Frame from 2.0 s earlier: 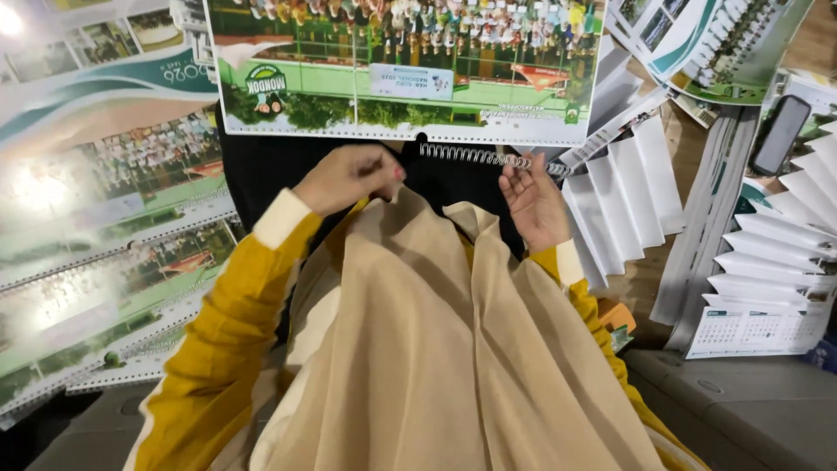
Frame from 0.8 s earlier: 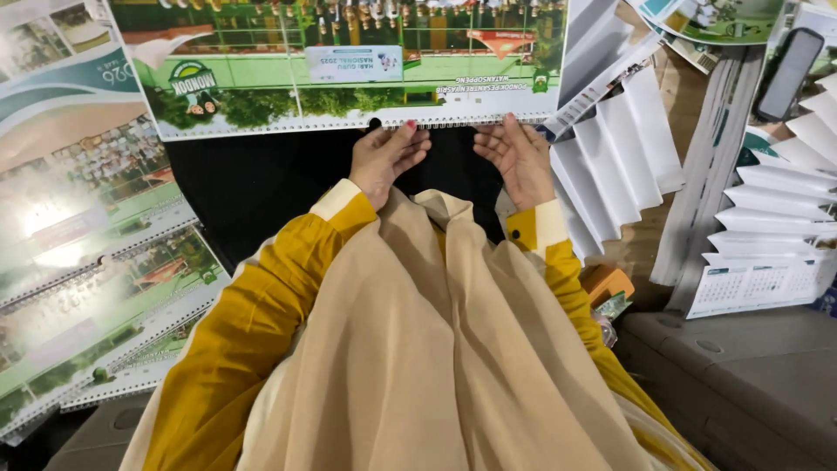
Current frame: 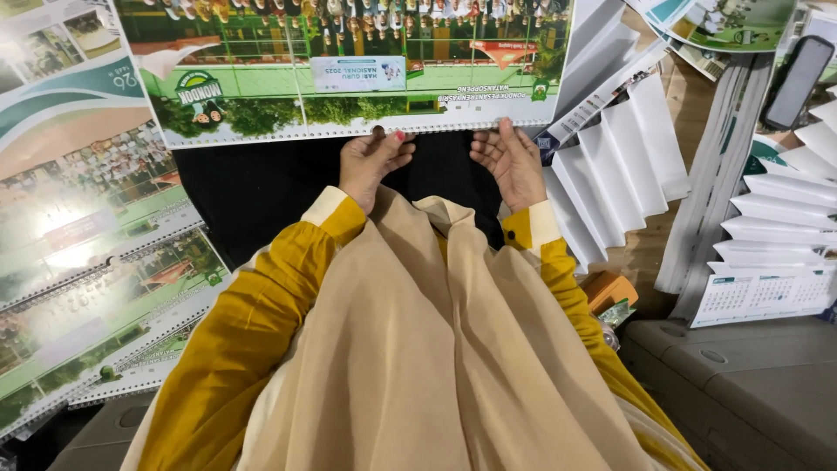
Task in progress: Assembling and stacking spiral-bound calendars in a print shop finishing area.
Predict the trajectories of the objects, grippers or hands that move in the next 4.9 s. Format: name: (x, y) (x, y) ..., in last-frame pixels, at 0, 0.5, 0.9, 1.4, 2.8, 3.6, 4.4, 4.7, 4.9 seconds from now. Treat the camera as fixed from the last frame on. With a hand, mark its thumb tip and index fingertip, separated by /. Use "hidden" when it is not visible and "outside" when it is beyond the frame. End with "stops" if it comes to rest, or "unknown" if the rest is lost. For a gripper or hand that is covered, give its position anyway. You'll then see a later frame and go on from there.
white wire binding coil: (464, 128) (465, 158) (490, 156) (459, 167) (465, 135) stops
left hand: (401, 133)/(399, 138) (427, 171)/(424, 185) (511, 181)/(500, 136) (425, 159)/(434, 146) (402, 131)/(399, 132) (402, 130)/(393, 133) (401, 129)/(393, 139) stops
right hand: (505, 119)/(500, 136) (533, 134)/(518, 138) (514, 150)/(511, 128) (509, 176)/(480, 203) (518, 123)/(518, 136) (522, 122)/(516, 132) (522, 133)/(519, 137) (514, 127)/(515, 136) (511, 124)/(512, 134)

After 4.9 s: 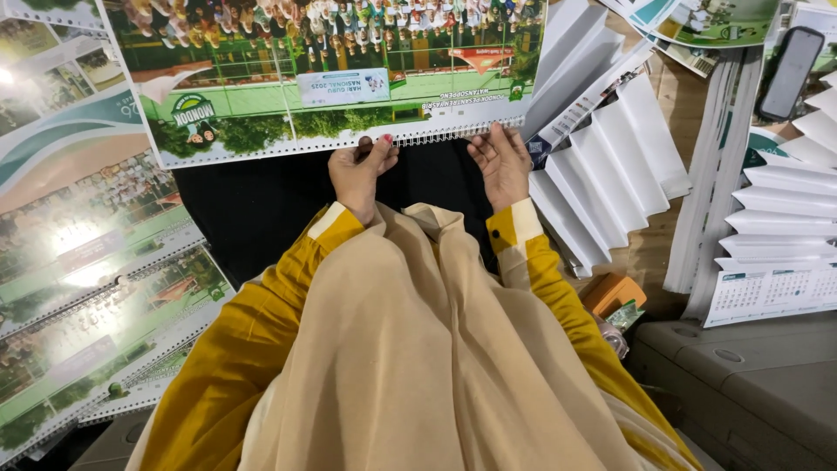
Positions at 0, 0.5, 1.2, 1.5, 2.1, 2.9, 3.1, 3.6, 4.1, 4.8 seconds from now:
large 2026 photo calendar: (333, 73) (337, 73) (331, 67) (336, 69) (339, 58) outside outside outside (330, 62) (330, 62)
white wire binding coil: (452, 135) (453, 133) (453, 129) (454, 129) (451, 134) (474, 128) (480, 130) (467, 130) (478, 128) (478, 128)
white wire binding coil: hidden hidden hidden hidden hidden hidden (619, 176) (662, 157) (663, 135) (314, 162)
left hand: (388, 135)/(381, 148) (394, 142)/(385, 149) (395, 127)/(383, 137) (399, 132)/(391, 140) (375, 134)/(369, 136) (360, 135)/(359, 141) (360, 138)/(362, 148) (371, 143)/(386, 151) (352, 168)/(385, 169) (278, 172)/(281, 152)
right hand: (496, 125)/(498, 135) (503, 116)/(509, 120) (500, 116)/(507, 127) (508, 110)/(505, 119) (511, 117)/(517, 125) (608, 184)/(628, 163) (601, 183)/(617, 168) (655, 152)/(659, 152) (657, 129)/(672, 114) (396, 146)/(390, 133)

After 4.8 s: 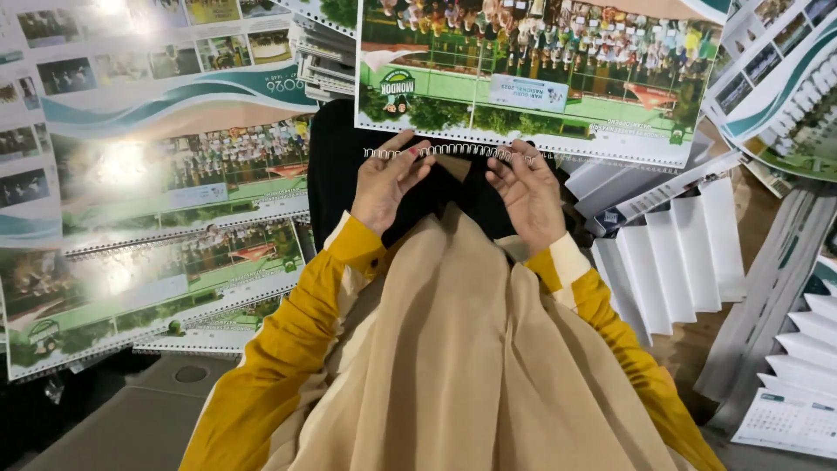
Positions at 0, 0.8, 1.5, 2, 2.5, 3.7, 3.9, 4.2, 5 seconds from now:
white wire binding coil: (442, 152) (419, 155) (439, 144) (441, 141) (441, 140) (447, 141) stops
left hand: (414, 151)/(413, 136) (398, 159)/(406, 154) (408, 138)/(414, 143) (408, 130)/(407, 139) (406, 129)/(393, 140) (406, 129)/(383, 119) (400, 124)/(386, 125) (398, 127)/(388, 127) (397, 135)/(392, 125)
right hand: (520, 158)/(516, 146) (475, 173)/(465, 216) (482, 144)/(470, 149) (483, 135)/(476, 151) (483, 134)/(476, 149) (487, 142)/(498, 148) (502, 141)/(499, 154) (507, 139)/(528, 143) (510, 135)/(515, 153)

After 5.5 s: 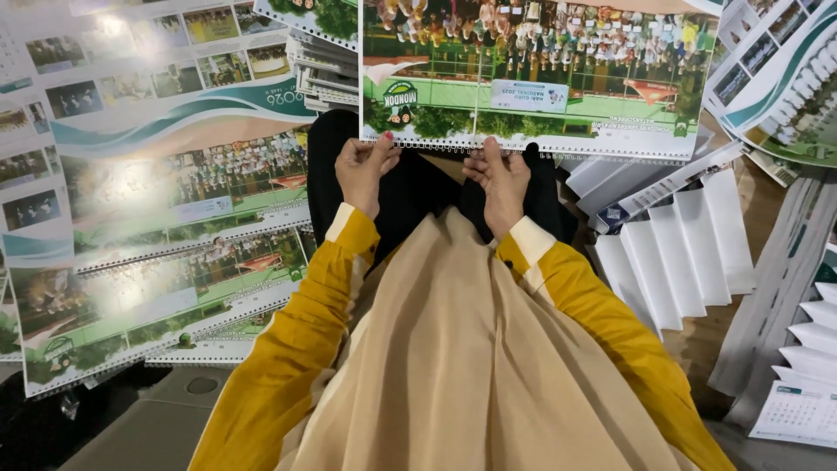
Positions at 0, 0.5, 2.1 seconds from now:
large 2026 photo calendar: (534, 76) (535, 73) (467, 41)
white wire binding coil: (612, 158) (613, 157) (520, 182)
white wire binding coil: (442, 148) (443, 147) (372, 144)
left hand: (386, 136)/(379, 144) (374, 135)/(372, 126) (452, 134)/(430, 152)
right hand: (491, 142)/(492, 152) (458, 142)/(468, 154) (596, 175)/(582, 180)

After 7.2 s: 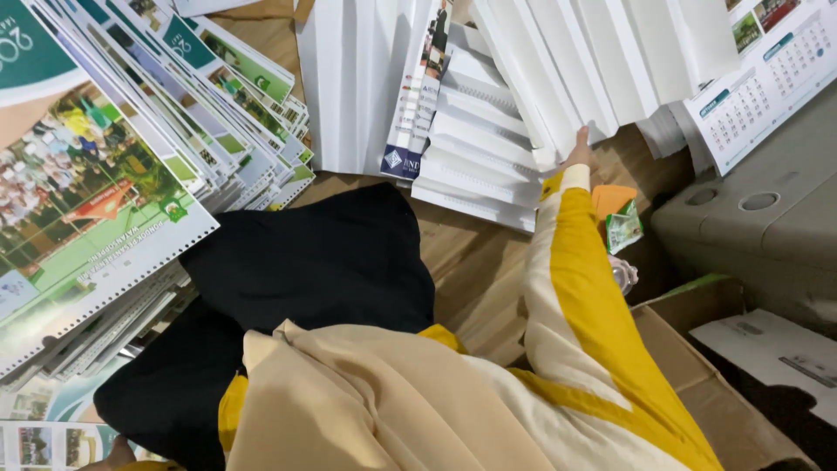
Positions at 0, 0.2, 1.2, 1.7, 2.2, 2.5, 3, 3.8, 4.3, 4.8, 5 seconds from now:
accordion-folded white paper sheet: (604, 63) (620, 49) (730, 70) (673, 96) stops
white wire binding coil: hidden hidden (472, 194) (483, 193) (447, 182) (236, 285) (254, 338) (205, 362) stops
unbound punched calendar sheets: (79, 183) (79, 183) (79, 183) (79, 183) (79, 183) (79, 183) (79, 183) (88, 192) (88, 197) (91, 197) (85, 204)
right hand: (584, 124)/(587, 153) (606, 132)/(621, 136) (724, 109)/(754, 106) (453, 206)/(462, 190) (425, 191)/(425, 183) (192, 326)/(171, 323) (191, 269)/(220, 266) (206, 188)/(200, 187) (117, 203)/(104, 186) (167, 195)/(162, 196) (116, 199)/(103, 184)

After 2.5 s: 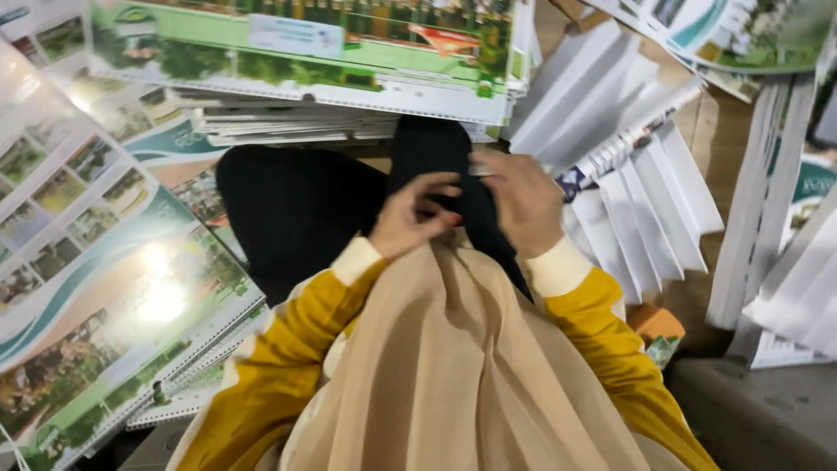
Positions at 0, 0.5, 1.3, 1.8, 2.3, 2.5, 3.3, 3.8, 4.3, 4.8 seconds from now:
white wire binding coil: (479, 170) (392, 218) (399, 206) stops
unbound punched calendar sheets: (301, 46) (301, 46) (336, 6) (336, 10) (336, 12) (333, 13) (337, 12) (338, 8) (333, 5) outside
left hand: (452, 212)/(445, 176) (379, 214)/(381, 215) (381, 64)/(445, 20) (420, 67)/(440, 49) (435, 77)/(453, 56) (431, 45)/(450, 28) (446, 77)/(463, 52) (451, 81)/(461, 54) (458, 64)/(460, 16) (372, 16)/outside
right hand: (484, 174)/(479, 160) (472, 133)/(471, 147) (535, 89)/(522, 84) (539, 53)/(530, 33) (531, 73)/(525, 70) (535, 49)/(528, 32) (529, 81)/(517, 77) (528, 85)/(517, 77) (524, 67)/(525, 62) (516, 73)/(513, 77)

